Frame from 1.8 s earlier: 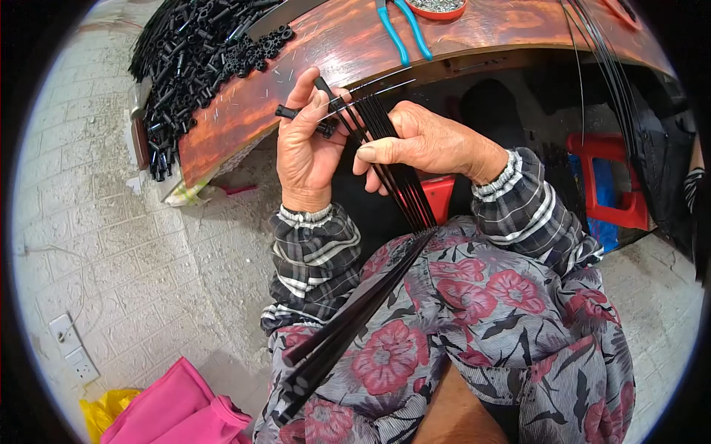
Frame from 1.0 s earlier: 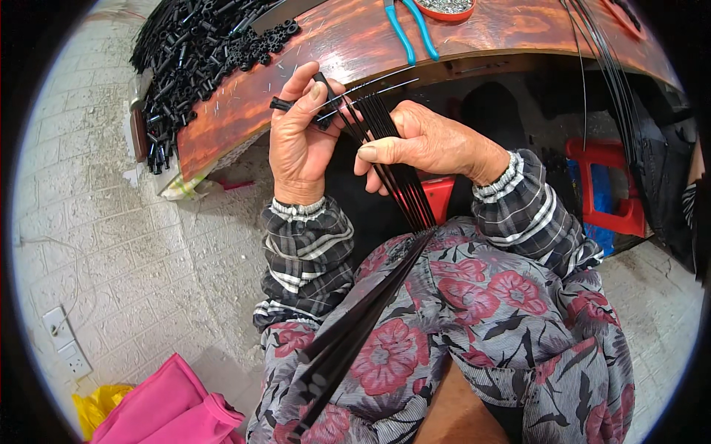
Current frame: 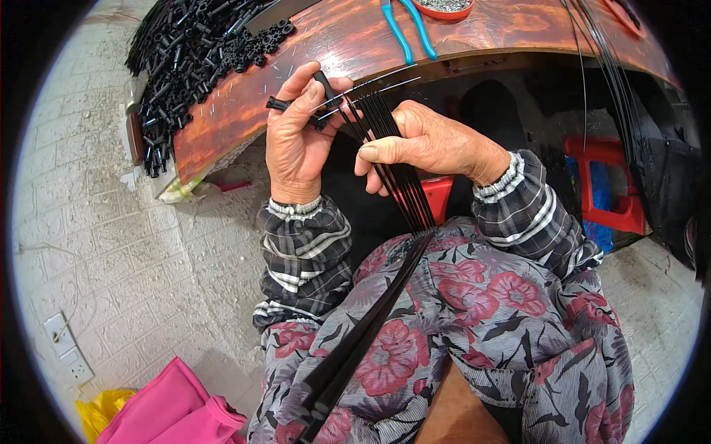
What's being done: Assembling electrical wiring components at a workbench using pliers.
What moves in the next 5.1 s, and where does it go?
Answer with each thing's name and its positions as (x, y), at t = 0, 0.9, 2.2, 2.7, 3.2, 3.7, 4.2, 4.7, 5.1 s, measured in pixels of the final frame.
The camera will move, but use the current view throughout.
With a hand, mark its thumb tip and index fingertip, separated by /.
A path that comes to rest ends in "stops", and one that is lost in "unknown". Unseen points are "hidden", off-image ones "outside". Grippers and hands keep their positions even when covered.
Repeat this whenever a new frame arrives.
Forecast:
black umbrella rib bundle with shaft and wire: (402, 189) (406, 189) (396, 188) (380, 186) (377, 188) (376, 186) (380, 181) (376, 182) (374, 185)
black plastic runner sleeve: (294, 111) (297, 111) (291, 127) (280, 134) (282, 136) (281, 132) (287, 127) (284, 131) (281, 132)
left hand: (320, 97)/(321, 72) (334, 103)/(330, 70) (321, 106)/(321, 89) (306, 107)/(302, 97) (303, 118)/(303, 102) (304, 106)/(303, 97) (306, 103)/(309, 95) (297, 108)/(302, 100) (292, 116)/(299, 103)
right hand: (375, 161)/(376, 181) (377, 159)/(377, 177) (355, 157)/(364, 168) (338, 127)/(371, 140) (339, 133)/(371, 148) (336, 127)/(358, 140) (341, 121)/(363, 135) (338, 132)/(363, 144) (337, 135)/(363, 147)

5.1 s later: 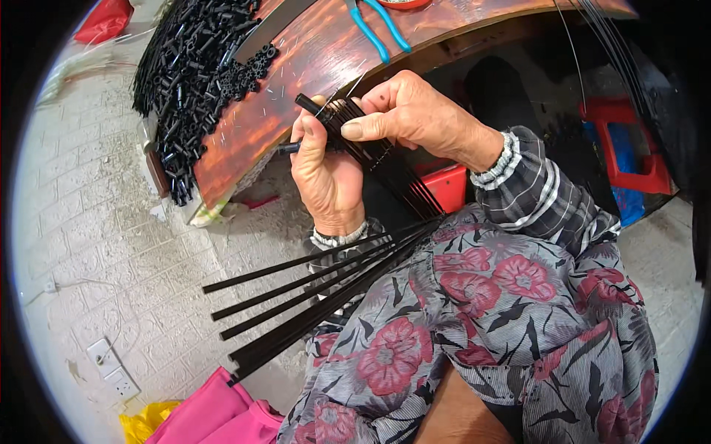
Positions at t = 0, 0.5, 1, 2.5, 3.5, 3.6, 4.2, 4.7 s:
black umbrella rib bundle with shaft and wire: (400, 184) (403, 182) (403, 183) (416, 168) (413, 153) (414, 153) stops
black plastic runner sleeve: (302, 147) (304, 149) (307, 151) (331, 135) (313, 50) (315, 50) (322, 50) (316, 57)
left hand: (310, 129)/(315, 116) (312, 125)/(310, 127) (319, 134)/(310, 100) (357, 135)/(334, 94) (317, 37)/(328, 27) (321, 38)/(330, 27) (340, 53)/(337, 31) (330, 68)/(326, 31)
right hand: (356, 141)/(383, 149) (356, 141)/(382, 147) (363, 140)/(392, 149) (378, 120)/(355, 114) (378, 103)/(363, 102) (379, 101)/(363, 101) (383, 95)/(373, 101) (383, 102)/(372, 106)

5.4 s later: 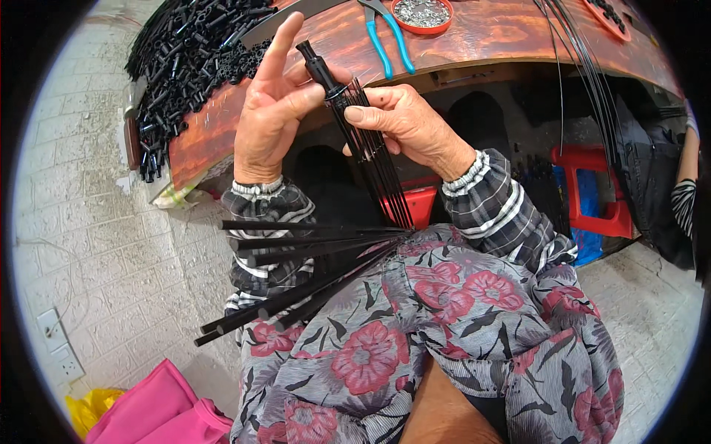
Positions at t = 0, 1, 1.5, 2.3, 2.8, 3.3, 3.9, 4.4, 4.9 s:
black umbrella rib bundle with shaft and wire: (383, 184) (377, 186) (364, 193) (353, 196) (341, 171) (319, 171) (322, 165) (329, 163) (328, 153)
black plastic runner sleeve: (319, 70) (313, 76) (287, 90) (280, 98) (283, 94) (254, 101) (263, 93) (272, 87) (269, 71)
left hand: (332, 98)/(324, 39) (339, 123)/(339, 77) (310, 147)/(289, 97) (245, 143)/(232, 103) (309, 146)/(286, 126) (277, 121)/(271, 112) (273, 116)/(270, 104) (283, 111)/(283, 100) (278, 93)/(283, 86)
right hand: (358, 123)/(352, 127) (354, 125)/(350, 132) (327, 141)/(326, 147) (315, 143)/(301, 135) (315, 141)/(301, 117) (289, 146)/(287, 112) (298, 137)/(329, 144) (299, 129)/(324, 143) (304, 116)/(314, 122)

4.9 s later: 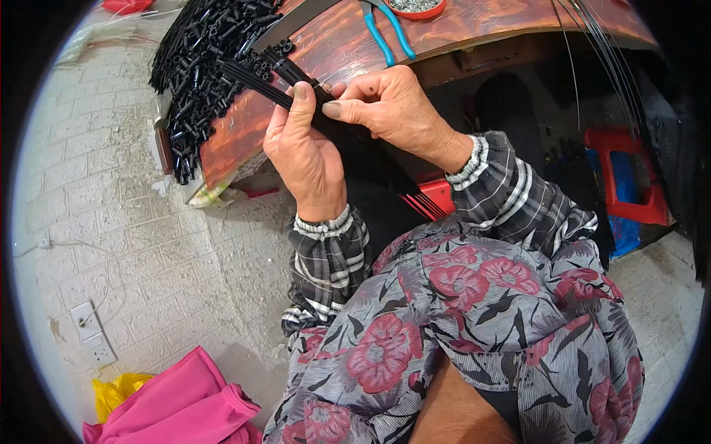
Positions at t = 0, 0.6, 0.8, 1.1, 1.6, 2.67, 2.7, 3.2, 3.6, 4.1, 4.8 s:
black umbrella rib bundle with shaft and wire: (364, 152) (375, 135) (376, 138) (376, 144) (381, 147) (374, 148) (375, 147) (374, 166) (368, 156) (373, 144) (373, 148)
black plastic runner sleeve: (295, 75) (306, 65) (304, 76) (310, 83) (319, 87) (314, 93) (315, 93) (318, 123) (311, 110) (321, 99) (324, 100)
left hand: (308, 96)/(312, 89) (315, 89)/(322, 76) (313, 98)/(327, 81) (309, 105)/(334, 86) (317, 111)/(336, 95) (310, 120)/(336, 100) (311, 121)/(339, 101) (314, 151)/(364, 117) (308, 141)/(348, 93) (315, 128)/(349, 83) (318, 127)/(354, 85)
right hand: (337, 117)/(348, 121) (356, 103)/(361, 107) (358, 109)/(364, 112) (357, 118)/(368, 121) (360, 122)/(384, 125) (361, 123)/(374, 113) (361, 122)/(370, 109) (380, 162)/(365, 146) (372, 150)/(362, 123) (382, 123)/(388, 116) (396, 121)/(402, 115)

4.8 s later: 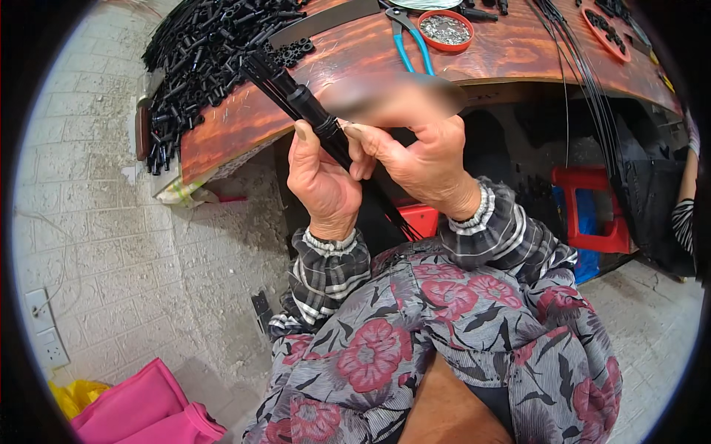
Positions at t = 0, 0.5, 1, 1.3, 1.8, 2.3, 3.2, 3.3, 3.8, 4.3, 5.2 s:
black umbrella rib bundle with shaft and wire: (347, 159) (346, 161) (353, 161) (352, 170) (340, 156) (350, 143) (317, 149) (348, 161) (373, 154) (374, 163) (373, 164)
black plastic runner sleeve: (309, 107) (312, 112) (316, 111) (314, 128) (301, 116) (311, 93) (280, 96) (316, 111) (346, 98) stops
blue-handled pliers: (405, 36) (405, 36) (405, 36) (405, 36) (417, 54) (438, 65) (377, 107) (403, 121) (438, 120) (439, 121) (442, 142)
left hand: (299, 131)/(338, 97) (305, 138)/(349, 104) (308, 144)/(351, 111) (305, 162)/(348, 125) (295, 148)/(337, 115) (299, 110)/(363, 89) (273, 121)/(343, 107) (298, 128)/(361, 112) (386, 132)/(394, 110) (400, 140)/(403, 119) (399, 153)/(408, 125)
right hand: (372, 136)/(380, 130) (369, 148)/(369, 142) (367, 134)/(369, 136) (367, 149)/(368, 147) (426, 103)/(432, 87) (456, 104)/(443, 67) (430, 113)/(410, 78) (440, 117)/(431, 92) (489, 153)/(467, 119) (501, 160)/(474, 117) (504, 178)/(495, 153)

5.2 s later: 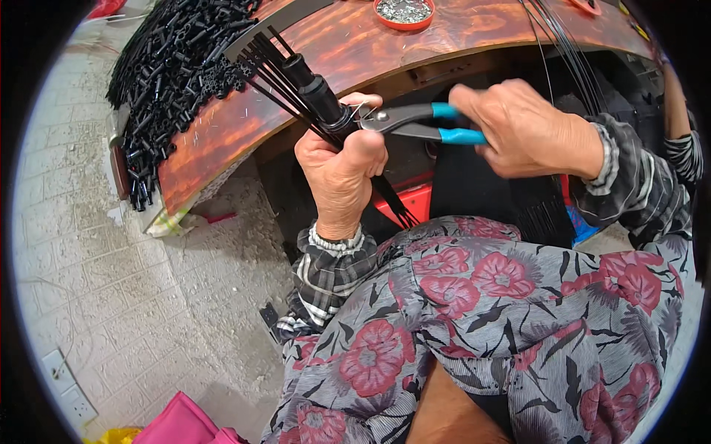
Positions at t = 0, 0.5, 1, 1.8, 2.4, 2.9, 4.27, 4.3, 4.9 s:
black umbrella rib bundle with shaft and wire: (355, 155) (350, 149) (350, 152) (342, 145) (344, 146) (350, 140) (358, 157) stops
black plastic runner sleeve: (319, 97) (313, 97) (309, 103) (300, 96) (299, 91) (308, 87) (321, 105) stops
blue-handled pliers: (422, 122) (408, 111) (408, 127) (399, 111) (391, 103) (397, 91) (424, 100) (425, 93) (434, 113)
left hand: (382, 140)/(385, 111) (275, 126)/(384, 111) (274, 125)/(381, 109) (271, 125)/(360, 88) (277, 125)/(351, 78) (284, 115)/(360, 80) (382, 141)/(380, 106) (384, 140)/(380, 103) (387, 144)/(378, 94)
right hand: (490, 150)/(477, 126) (475, 125)/(434, 81) (451, 147)/(456, 137) (447, 130)/(452, 112) (445, 127)/(409, 73) (454, 100)/(418, 58) (486, 148)/(474, 117) (482, 132)/(473, 99) (485, 163)/(481, 146)

